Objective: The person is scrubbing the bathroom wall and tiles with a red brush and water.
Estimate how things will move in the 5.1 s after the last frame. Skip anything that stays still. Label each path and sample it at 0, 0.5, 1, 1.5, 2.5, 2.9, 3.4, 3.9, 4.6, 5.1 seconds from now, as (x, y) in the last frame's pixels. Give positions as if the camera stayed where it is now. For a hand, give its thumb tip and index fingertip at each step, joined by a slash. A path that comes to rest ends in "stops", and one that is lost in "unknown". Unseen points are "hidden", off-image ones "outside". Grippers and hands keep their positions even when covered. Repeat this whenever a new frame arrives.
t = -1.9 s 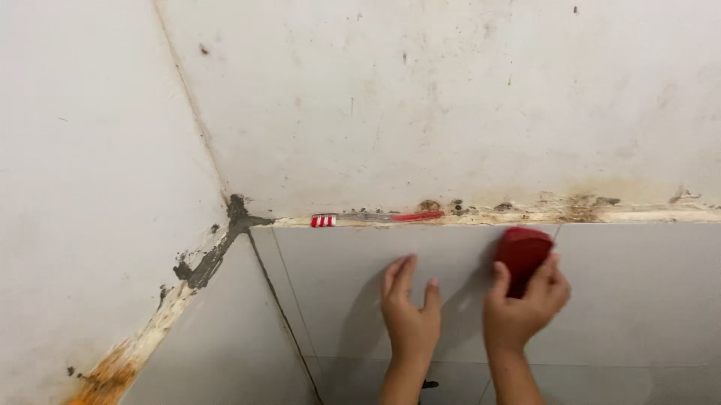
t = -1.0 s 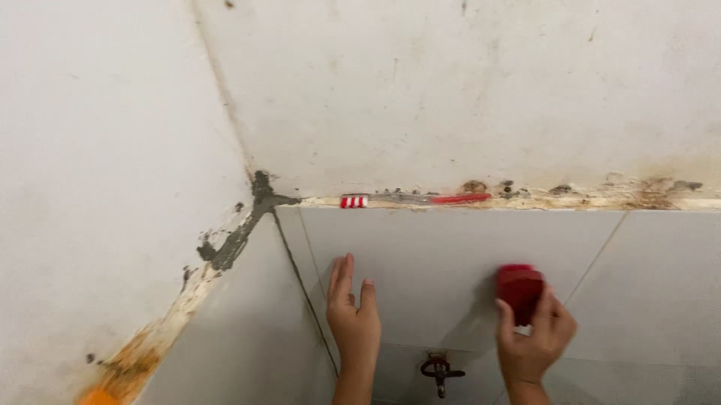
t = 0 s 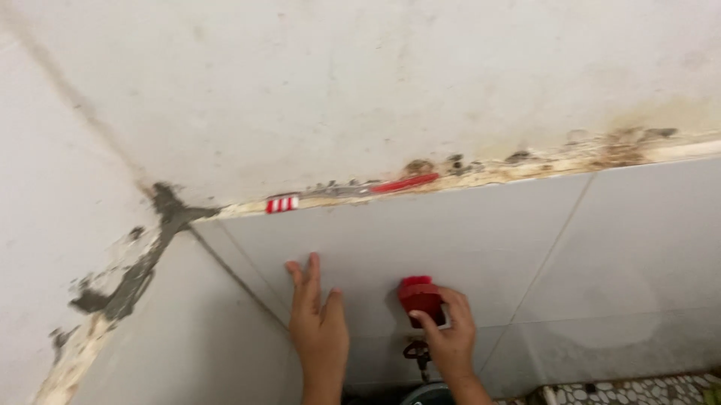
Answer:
red scrub brush: (422, 301) (581, 275) (518, 227) (550, 230) (489, 241) outside (533, 224) (638, 201) (513, 219) outside
left hand: (334, 290)/(313, 255) (353, 284)/(314, 248) (416, 278)/(396, 229) (405, 277)/(404, 225) (408, 283)/(400, 227) (411, 283)/(397, 228) (414, 271)/(392, 224) (415, 270)/(378, 223) (466, 254)/(446, 208) (507, 250)/(506, 199)
right hand: (414, 309)/(434, 290) (570, 280)/(622, 267) (508, 247)/(541, 222) (515, 241)/(573, 219) (496, 266)/(495, 231) (694, 224)/outside (534, 249)/(522, 221) (622, 223)/(647, 187) (504, 239)/(503, 212) outside

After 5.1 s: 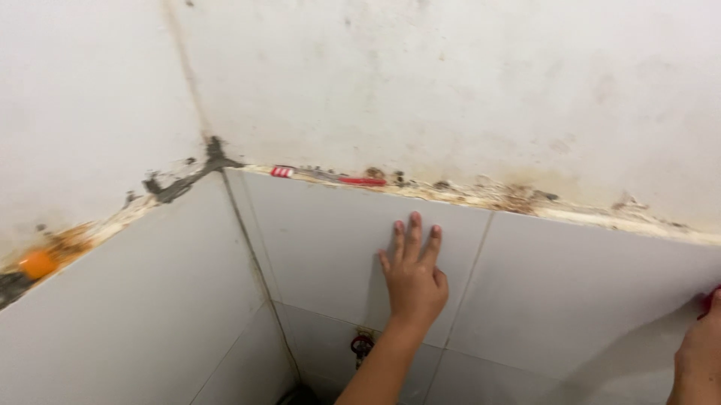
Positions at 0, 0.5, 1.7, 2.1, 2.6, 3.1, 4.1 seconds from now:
red scrub brush: (712, 301) (474, 323) (502, 310) (523, 280) (449, 314) (435, 290) (361, 303)
left hand: (430, 269)/(437, 230) (424, 272)/(431, 235) (468, 329)/(472, 290) (462, 334)/(452, 315) (433, 307)/(436, 317) (421, 282)/(422, 288) (346, 294)/(351, 306)
right hand: (679, 287)/outside (467, 339)/(488, 324) (498, 324)/(518, 309) (523, 302)/(537, 283) (453, 338)/(451, 318) (461, 292)/(463, 306) (376, 296)/(391, 310)

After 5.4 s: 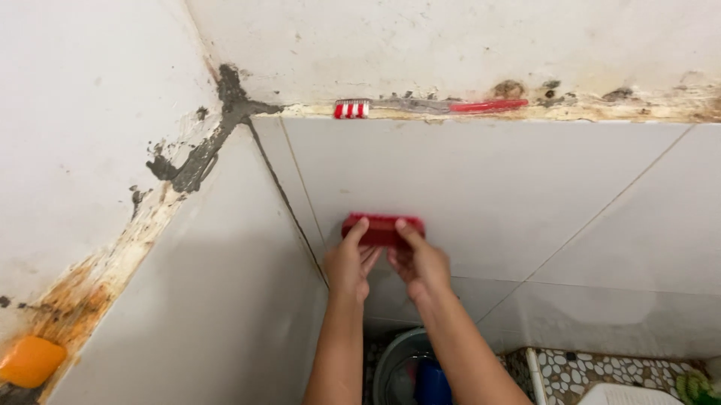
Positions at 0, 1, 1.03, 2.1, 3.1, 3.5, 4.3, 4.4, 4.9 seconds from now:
red scrub brush: (383, 231) (540, 175) (549, 170) (586, 227) (612, 248) (526, 292) (498, 289) (502, 283) (544, 234)
left hand: (364, 221)/(365, 229) (507, 174)/(507, 182) (512, 174)/(511, 182) (563, 228)/(555, 226) (596, 249)/(588, 245) (510, 290)/(509, 292) (490, 286)/(485, 287) (491, 280)/(486, 286) (516, 233)/(512, 241)
right hand: (401, 222)/(400, 230) (575, 168)/(581, 191) (582, 166)/(592, 188) (624, 224)/(624, 241) (645, 250)/(650, 256) (547, 292)/(553, 298) (511, 289)/(517, 293) (518, 282)/(524, 287) (562, 233)/(587, 240)

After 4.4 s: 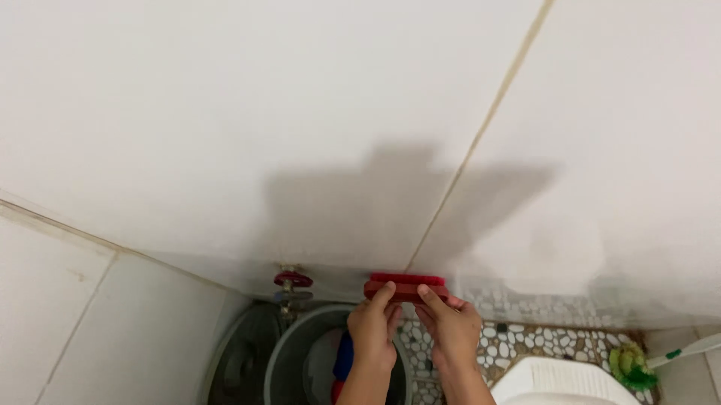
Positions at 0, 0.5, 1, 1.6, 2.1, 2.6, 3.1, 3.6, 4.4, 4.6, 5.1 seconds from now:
red scrub brush: (406, 288) (406, 225) (376, 281) (387, 281) (511, 270) (461, 300) (447, 312) (629, 285) (475, 310) (460, 309) (512, 295)
left hand: (389, 284)/(386, 291) (351, 225)/(362, 237) (356, 284)/(359, 283) (375, 284)/(372, 283) (483, 273)/(478, 272) (446, 302)/(439, 294) (441, 313)/(432, 307) (616, 291)/(604, 288) (469, 313)/(465, 309) (454, 310)/(449, 307) (497, 294)/(491, 293)
right hand: (425, 287)/(436, 292) (433, 223)/(483, 237) (386, 285)/(403, 285) (401, 285)/(414, 286) (542, 280)/(566, 281) (479, 305)/(489, 301) (462, 314)/(466, 313) (669, 288)/(684, 293) (491, 313)/(493, 312) (474, 311)/(473, 311) (537, 293)/(545, 300)

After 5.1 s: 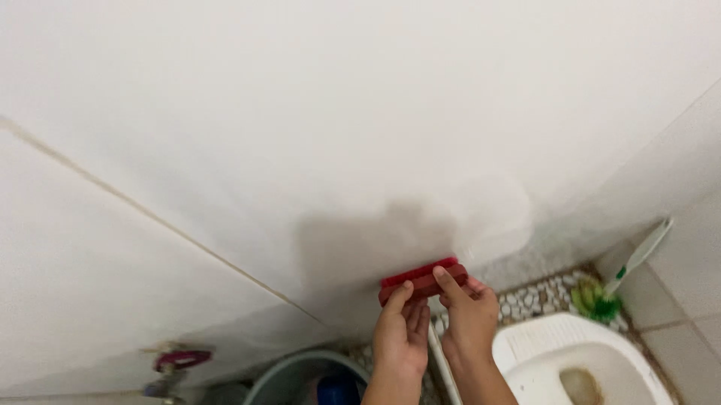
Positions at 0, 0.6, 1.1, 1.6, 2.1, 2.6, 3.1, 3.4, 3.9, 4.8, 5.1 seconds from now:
red scrub brush: (422, 281) (399, 202) (352, 315) (238, 248) (297, 316) (196, 323) outside (193, 348) (38, 334) (149, 380) outside
left hand: (405, 287)/(405, 287) (353, 227)/(366, 219) (340, 320)/(339, 320) (189, 276)/(226, 264) (278, 322)/(290, 321) (155, 326)/(193, 323) outside/(8, 296) (166, 353)/(193, 349) outside/(65, 339) (132, 374)/(151, 377) outside
right hand: (442, 271)/(458, 274) (444, 190)/(477, 180) (368, 307)/(382, 308) (254, 232)/(319, 226) (312, 309)/(340, 314) (200, 303)/(268, 306) outside/(92, 266) (202, 339)/(248, 339) (15, 324)/(112, 319) (154, 367)/(188, 375) outside

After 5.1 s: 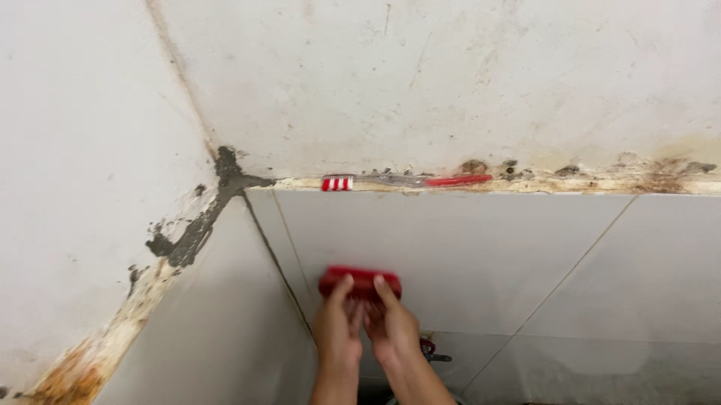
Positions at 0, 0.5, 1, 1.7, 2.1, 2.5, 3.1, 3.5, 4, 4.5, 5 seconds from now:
red scrub brush: (359, 283) (341, 281) (376, 331) (413, 282) (423, 329) (504, 237) (473, 321) (571, 259) (563, 299) (616, 292) (683, 280)
left hand: (345, 281)/(343, 283) (326, 278)/(326, 280) (363, 326)/(365, 332) (399, 280)/(384, 288) (411, 322)/(410, 328) (486, 234)/(474, 235) (464, 317)/(458, 319) (555, 256)/(545, 253) (552, 298)/(544, 295) (606, 285)/(595, 282) (683, 282)/(637, 275)
right hand: (380, 280)/(372, 286) (354, 279)/(356, 285) (385, 321)/(393, 327) (430, 277)/(429, 284) (435, 321)/(435, 329) (527, 232)/(531, 250) (493, 314)/(490, 324) (601, 251)/(600, 265) (586, 296)/(582, 302) (644, 285)/(646, 300) outside/(708, 281)

